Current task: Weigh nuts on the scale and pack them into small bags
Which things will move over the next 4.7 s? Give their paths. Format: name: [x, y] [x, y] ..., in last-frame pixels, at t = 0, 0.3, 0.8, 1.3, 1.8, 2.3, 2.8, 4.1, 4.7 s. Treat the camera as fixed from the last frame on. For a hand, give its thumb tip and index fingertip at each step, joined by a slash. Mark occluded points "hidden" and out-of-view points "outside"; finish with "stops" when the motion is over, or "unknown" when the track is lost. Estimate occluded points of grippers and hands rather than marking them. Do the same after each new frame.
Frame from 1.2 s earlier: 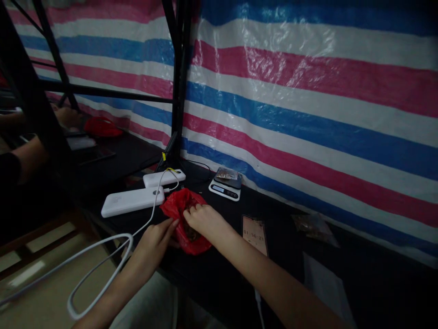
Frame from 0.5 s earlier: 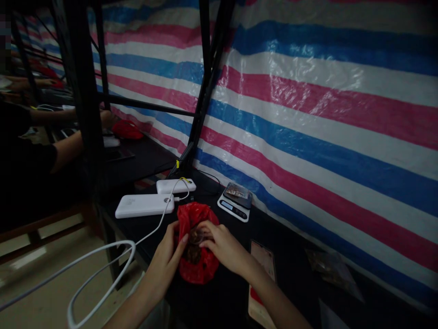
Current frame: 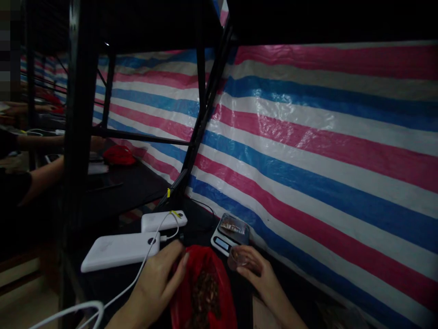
small clear zip bag of nuts: [233, 227] [242, 228] [243, 230] [242, 226] [236, 230] stops
small clear plastic scoop cup: [240, 260] [264, 237] [256, 229] [274, 245] [279, 278] [273, 276] stops
left hand: [191, 260]/[193, 264] [240, 238]/[243, 218] [248, 236]/[247, 228] [248, 231]/[249, 220] [234, 219]/[235, 214] [223, 215]/[224, 221] [221, 213]/[222, 222] [221, 213]/[222, 223] [223, 217]/[222, 225]
right hand: [237, 267]/[235, 250] [259, 239]/[259, 232] [257, 232]/[253, 223] [272, 245]/[276, 236] [276, 284]/[279, 269] [258, 246]/[257, 238] [246, 238]/[247, 237] [247, 249]/[245, 247] [242, 236]/[244, 233]

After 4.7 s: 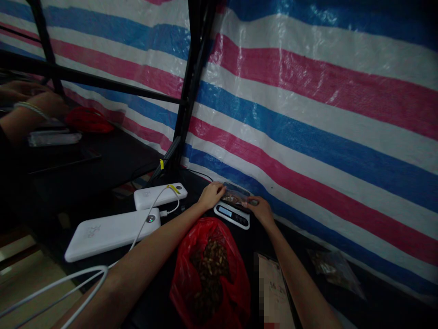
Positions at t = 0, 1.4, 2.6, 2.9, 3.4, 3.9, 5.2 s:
small clear zip bag of nuts: [235, 198] [237, 198] [234, 195] [234, 195] [234, 195] [234, 195] [242, 215]
left hand: [226, 187]/[225, 194] [233, 198]/[235, 189] [221, 181]/[221, 187] [221, 181]/[221, 187] [222, 182]/[222, 189] [221, 181]/[222, 189] [243, 201]/[243, 199]
right hand: [244, 203]/[246, 200] [244, 203]/[242, 201] [256, 217]/[256, 212] [254, 215]/[254, 210] [256, 218]/[255, 218] [224, 256]/[223, 256] [250, 205]/[248, 203]

